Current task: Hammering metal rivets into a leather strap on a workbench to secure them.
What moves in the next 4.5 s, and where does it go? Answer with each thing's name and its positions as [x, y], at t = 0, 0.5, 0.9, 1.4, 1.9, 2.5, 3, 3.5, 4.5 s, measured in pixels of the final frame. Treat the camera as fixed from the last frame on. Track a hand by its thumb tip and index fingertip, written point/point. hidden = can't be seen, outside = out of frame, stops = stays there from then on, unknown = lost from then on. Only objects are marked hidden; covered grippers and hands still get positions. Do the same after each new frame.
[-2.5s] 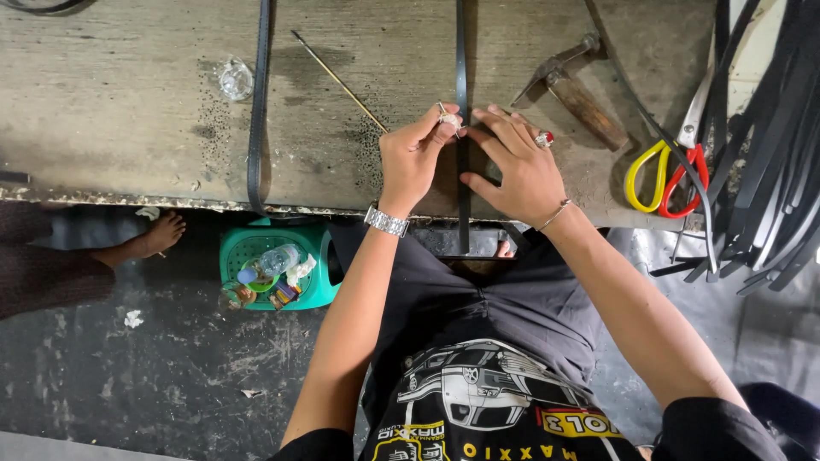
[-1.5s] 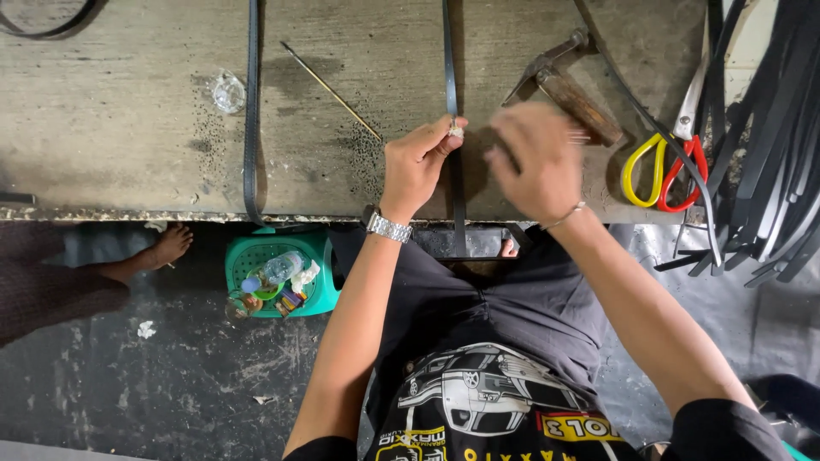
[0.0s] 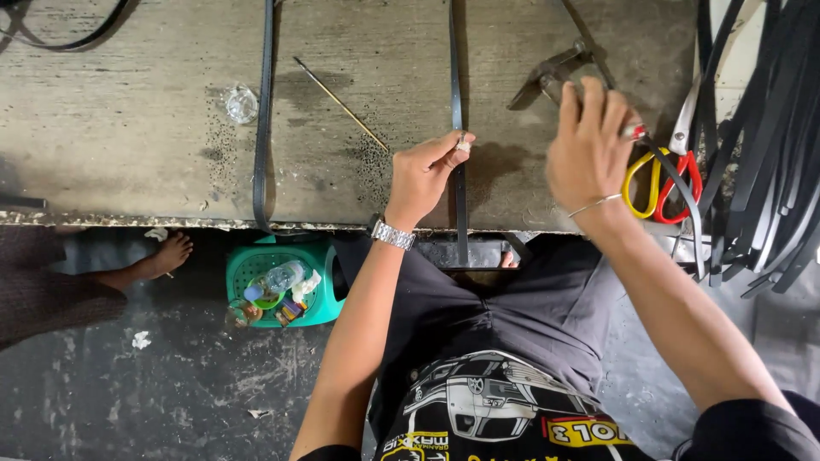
wooden-handled hammer: [564, 95] [570, 95] [570, 95] [570, 95] [570, 95] [533, 117] [514, 134] [556, 89] [568, 99]
small metal punch with white wrapping: [463, 145] [439, 131] [443, 132] [446, 132] [455, 138] [460, 142] [462, 142] [456, 139] [439, 133]
left hand: [468, 150]/[470, 133] [438, 133]/[441, 116] [441, 133]/[442, 115] [447, 134]/[448, 117] [460, 143]/[461, 125] [463, 149]/[462, 131] [464, 150]/[463, 133] [462, 147]/[462, 128] [440, 135]/[442, 119]
right hand: [570, 135]/[566, 93] [460, 182]/[463, 155] [462, 188]/[467, 164] [461, 189]/[466, 165] [505, 147]/[513, 132] [528, 147]/[547, 137] [520, 164]/[535, 139] [531, 132]/[538, 105] [452, 197]/[457, 148]

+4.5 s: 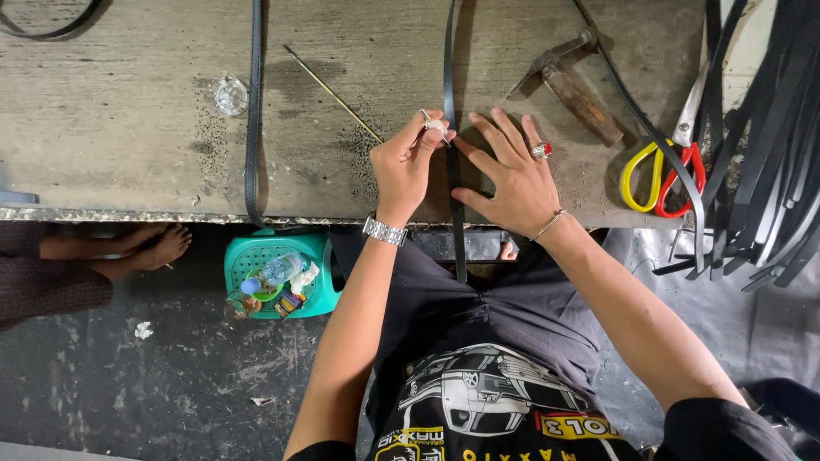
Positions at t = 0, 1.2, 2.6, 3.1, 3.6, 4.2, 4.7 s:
wooden-handled hammer: [569, 90] [569, 90] [569, 89] [525, 123] [510, 127] [562, 96] [562, 96]
small metal punch with white wrapping: [436, 125] [443, 126] [453, 132] [458, 134] [456, 134] [455, 133] [428, 126]
left hand: [436, 128]/[439, 110] [445, 131]/[446, 112] [457, 138]/[459, 122] [463, 140]/[462, 123] [460, 143]/[459, 124] [459, 140]/[461, 123] [427, 127]/[430, 111]
right hand: [449, 192]/[454, 141] [451, 189]/[456, 142] [562, 110]/[594, 95] [517, 154]/[539, 138] [514, 158]/[533, 139] [479, 156]/[491, 123] [445, 193]/[451, 145]

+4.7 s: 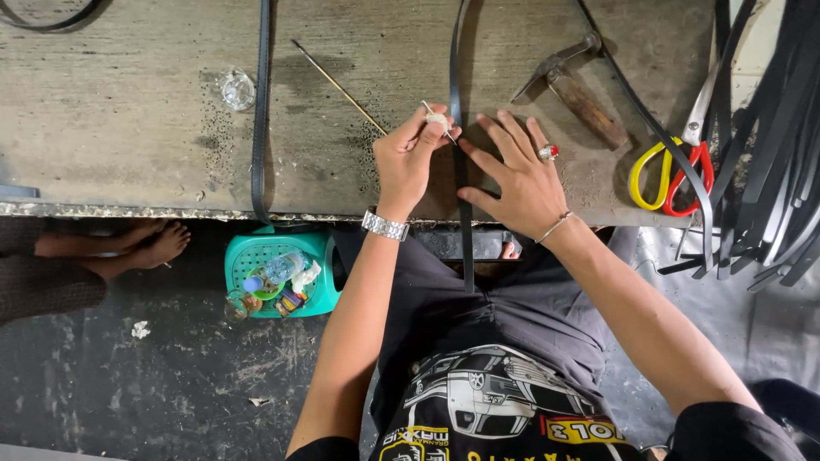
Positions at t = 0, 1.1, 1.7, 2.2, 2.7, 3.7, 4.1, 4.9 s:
wooden-handled hammer: [574, 95] [574, 95] [574, 90] [535, 140] [542, 132] [581, 101] stops
small metal punch with white wrapping: [438, 122] [454, 128] [466, 133] [466, 140] [465, 142] [439, 127] [445, 128] [447, 129]
left hand: [438, 122]/[441, 107] [457, 130]/[460, 113] [469, 141]/[472, 124] [470, 145]/[473, 128] [468, 146]/[471, 129] [439, 129]/[440, 111] [445, 130]/[446, 111] [449, 132]/[450, 114]
right hand: [454, 189]/[461, 141] [455, 190]/[467, 143] [557, 109]/[587, 92] [516, 163]/[535, 133] [537, 154]/[560, 156] [458, 181]/[461, 141] stops

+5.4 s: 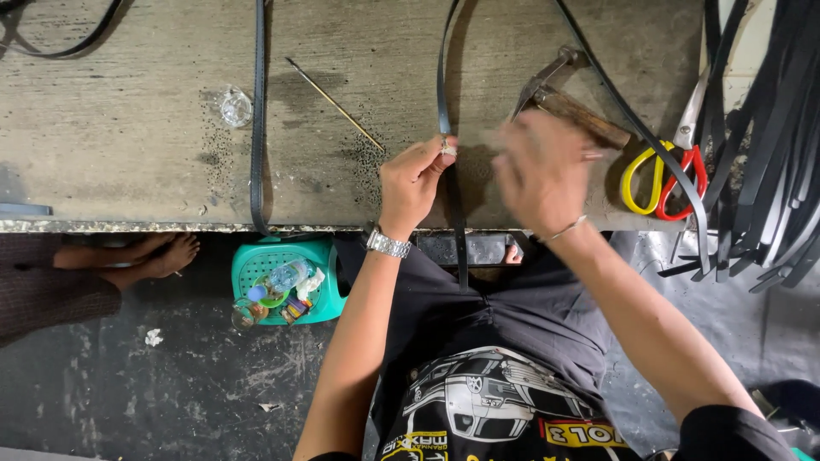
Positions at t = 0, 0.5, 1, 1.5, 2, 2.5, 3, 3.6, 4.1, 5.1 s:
wooden-handled hammer: [569, 110] [540, 133] [540, 155] [560, 99] [567, 100] [567, 100] [567, 100] [565, 100] [515, 152] [555, 110]
small metal punch with white wrapping: [447, 149] [450, 152] [451, 153] [451, 153] [420, 141] [427, 142] [431, 142] [445, 149] stops
left hand: [454, 153]/[456, 138] [455, 157]/[458, 141] [457, 159]/[459, 143] [454, 158]/[460, 145] [418, 143]/[425, 128] [428, 143]/[429, 126] [435, 144]/[434, 127] [448, 153]/[452, 142] stops
right hand: [502, 151]/[515, 131] [535, 161]/[556, 143] [519, 180]/[543, 173] [561, 125]/[578, 100] [450, 180]/[451, 144] [449, 187]/[452, 151] [448, 188]/[452, 151] [552, 117]/[582, 101] [499, 175]/[524, 146] [506, 155]/[509, 135]

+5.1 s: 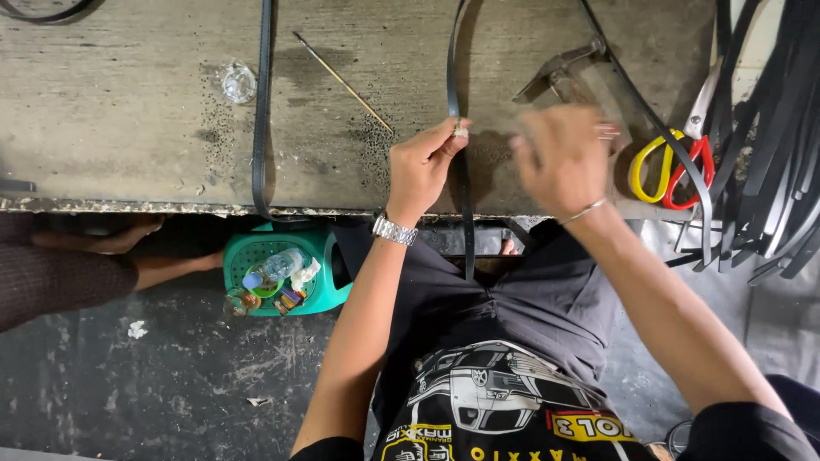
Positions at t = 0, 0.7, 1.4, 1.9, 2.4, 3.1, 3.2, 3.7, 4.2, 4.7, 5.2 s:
wooden-handled hammer: [570, 92] [570, 92] [570, 92] [572, 94] [526, 136] [576, 81] [571, 85] [565, 94] stops
small metal punch with white wrapping: [460, 131] [439, 120] [444, 119] [458, 127] [463, 131] [462, 129] [462, 131] [451, 128] [439, 119] [442, 117] [461, 121]
left hand: [467, 136]/[467, 118] [440, 121]/[441, 104] [444, 121]/[447, 105] [458, 134]/[462, 118] [465, 135]/[468, 116] [466, 135]/[468, 115] [466, 136]/[468, 116] [450, 128]/[454, 115] [441, 120]/[440, 103] [445, 121]/[444, 103] [462, 129]/[463, 108]
right hand: [519, 140]/[524, 118] [463, 182]/[466, 143] [462, 181]/[467, 144] [554, 114]/[582, 95] [520, 154]/[540, 135] [565, 104]/[587, 91] [564, 103]/[585, 90] [456, 154]/[463, 118] [457, 165]/[461, 131] [456, 166]/[460, 129] [552, 115]/[585, 101]

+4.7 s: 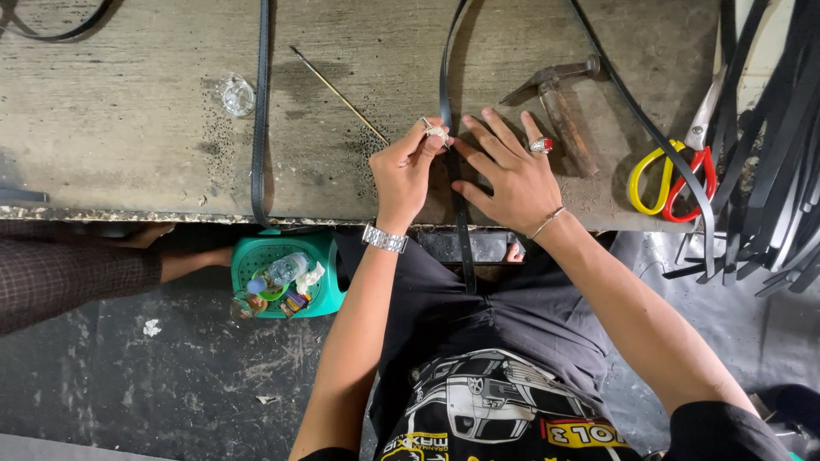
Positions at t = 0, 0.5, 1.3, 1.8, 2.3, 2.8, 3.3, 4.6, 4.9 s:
small metal punch with white wrapping: [436, 132] [455, 135] [455, 141] [454, 139] [450, 138] [396, 130] [445, 260] [385, 255] [387, 256]
black leather strap with holes: [445, 118] [445, 118] [445, 118] [445, 118] [445, 118] [445, 118] [446, 124] [386, 135] [394, 143]
left hand: [438, 136]/[437, 118] [456, 143]/[457, 123] [460, 147]/[461, 130] [460, 145]/[458, 123] [456, 146]/[457, 128] [384, 129]/[396, 115] [467, 262]/[453, 261] [404, 247]/[398, 265] [406, 250]/[395, 272]
right hand: [451, 180]/[454, 143] [548, 127]/[582, 113] [532, 156]/[556, 121] [559, 124]/[583, 98] [472, 183]/[471, 163] [458, 192]/[458, 169] [454, 197]/[464, 168] [417, 263]/[407, 246] [405, 203]/[397, 159]

